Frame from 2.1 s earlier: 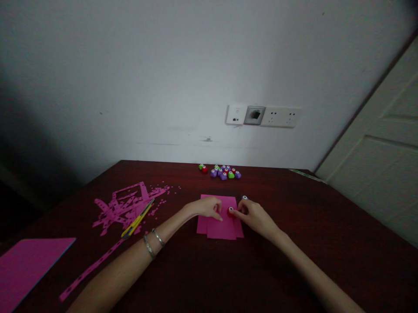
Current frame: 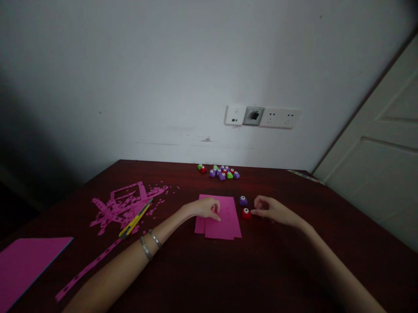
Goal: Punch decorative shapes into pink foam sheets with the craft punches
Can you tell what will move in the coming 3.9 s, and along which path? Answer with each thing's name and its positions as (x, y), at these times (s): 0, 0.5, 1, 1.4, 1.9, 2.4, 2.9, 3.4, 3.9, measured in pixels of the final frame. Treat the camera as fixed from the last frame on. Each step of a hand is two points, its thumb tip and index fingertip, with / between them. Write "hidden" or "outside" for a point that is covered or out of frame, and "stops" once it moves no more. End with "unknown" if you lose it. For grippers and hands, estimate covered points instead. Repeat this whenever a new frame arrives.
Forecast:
green craft punch: (200, 167) (200, 167) (200, 167) (200, 167) (199, 167) (200, 166) (200, 166) (200, 160) (214, 162)
left hand: (220, 222)/(218, 215) (220, 222)/(218, 215) (210, 179)/(208, 178) (198, 170)/(198, 167) (200, 168)/(199, 168) (201, 168)/(199, 167) (202, 168)/(199, 168) (200, 162)/(198, 163) (213, 165)/(213, 163)
right hand: (251, 211)/(256, 210) (259, 203)/(263, 210) stops

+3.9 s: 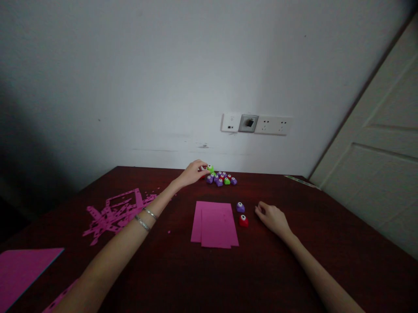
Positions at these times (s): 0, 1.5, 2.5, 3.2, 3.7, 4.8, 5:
green craft punch: (210, 169) (224, 210) (227, 222) (232, 211) (236, 210) (227, 221) (231, 222)
left hand: (210, 171)/(209, 169) (222, 213)/(228, 208) (223, 224)/(232, 219) (212, 204)/(216, 201) (209, 217)/(209, 207) (225, 228)/(227, 220) (217, 221)/(218, 213)
right hand: (257, 208)/(261, 215) (234, 214)/(229, 212) (229, 227)/(224, 219) (234, 216)/(239, 213) (237, 215)/(243, 215) (229, 227)/(228, 222) (233, 228)/(231, 221)

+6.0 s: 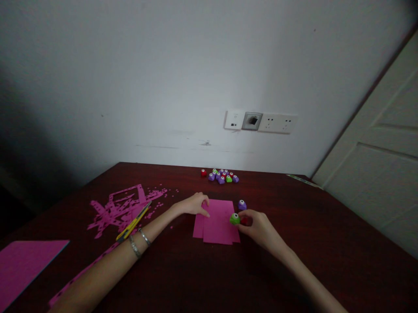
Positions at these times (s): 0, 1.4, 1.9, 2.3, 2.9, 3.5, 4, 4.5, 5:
left hand: (210, 219)/(208, 207) (210, 204)/(209, 203) (209, 204)/(210, 202) (210, 204)/(209, 203) (209, 203)/(209, 202) (208, 203)/(209, 203) (208, 204)/(209, 204) (215, 221)/(218, 203) unknown
right hand: (237, 224)/(236, 219) (237, 220)/(236, 214) (237, 220)/(237, 214) (237, 221)/(235, 215) (236, 221)/(235, 214) (234, 222)/(231, 216) (233, 224)/(229, 217) (232, 228)/(228, 222) (232, 228)/(229, 224)

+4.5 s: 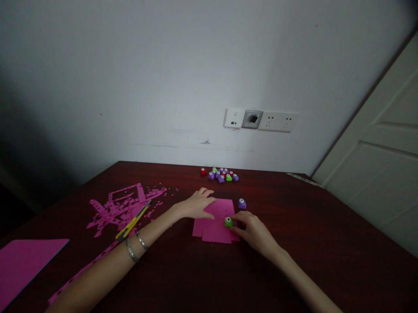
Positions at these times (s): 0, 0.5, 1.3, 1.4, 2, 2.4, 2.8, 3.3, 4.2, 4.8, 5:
right hand: (232, 227)/(228, 220) (232, 227)/(228, 223) (232, 227)/(228, 222) (231, 228)/(227, 222) (232, 217)/(230, 220) (231, 218)/(230, 221) (228, 218)/(229, 222) (227, 216)/(233, 220) (230, 225)/(240, 231) (229, 225)/(239, 227) (229, 226)/(239, 226)

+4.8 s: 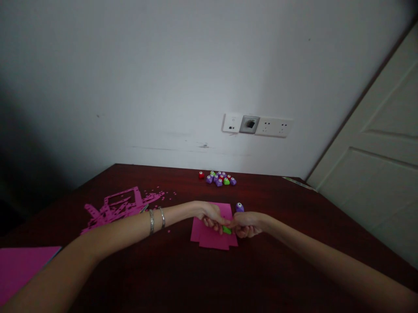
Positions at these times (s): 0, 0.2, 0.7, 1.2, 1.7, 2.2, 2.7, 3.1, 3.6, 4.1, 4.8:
green craft punch: (227, 229) (227, 228) (227, 230) (226, 229) (226, 228) (226, 226) (235, 228) (255, 218) (252, 223) stops
left hand: (233, 226)/(219, 235) (232, 226)/(220, 234) (232, 226)/(219, 234) (231, 228)/(221, 219) (212, 237)/(215, 208) unknown
right hand: (227, 229)/(237, 232) (227, 230)/(237, 231) (223, 228)/(234, 231) (224, 224)/(236, 235) (228, 225)/(239, 228) (230, 232)/(228, 230) (238, 233)/(237, 230) (257, 222)/(256, 219) (255, 227)/(253, 224) (255, 222)/(254, 218) (259, 212)/(262, 221)

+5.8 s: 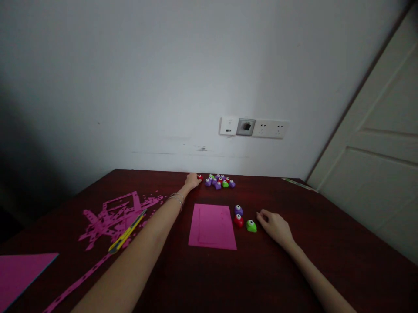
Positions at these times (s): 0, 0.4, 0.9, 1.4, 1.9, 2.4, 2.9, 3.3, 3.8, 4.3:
red craft punch: (199, 177) (199, 178) (204, 162) (212, 180) (212, 197) (224, 216) (228, 221) (235, 220) (233, 227) (231, 228)
left hand: (202, 181)/(199, 179) (202, 180)/(200, 180) (206, 164)/(203, 163) (213, 183)/(211, 180) (213, 201)/(211, 196) (224, 222)/(225, 213) (227, 228)/(229, 219) (209, 206)/(208, 208) (207, 216)/(204, 208) (206, 217)/(204, 209)
right hand: (258, 214)/(263, 223) (258, 214)/(263, 223) (258, 214)/(264, 223) (258, 214)/(264, 223) (259, 210)/(261, 217) (231, 224)/(228, 215) (230, 227)/(229, 221) (238, 226)/(239, 223) (237, 233)/(236, 229) (235, 234)/(235, 230)

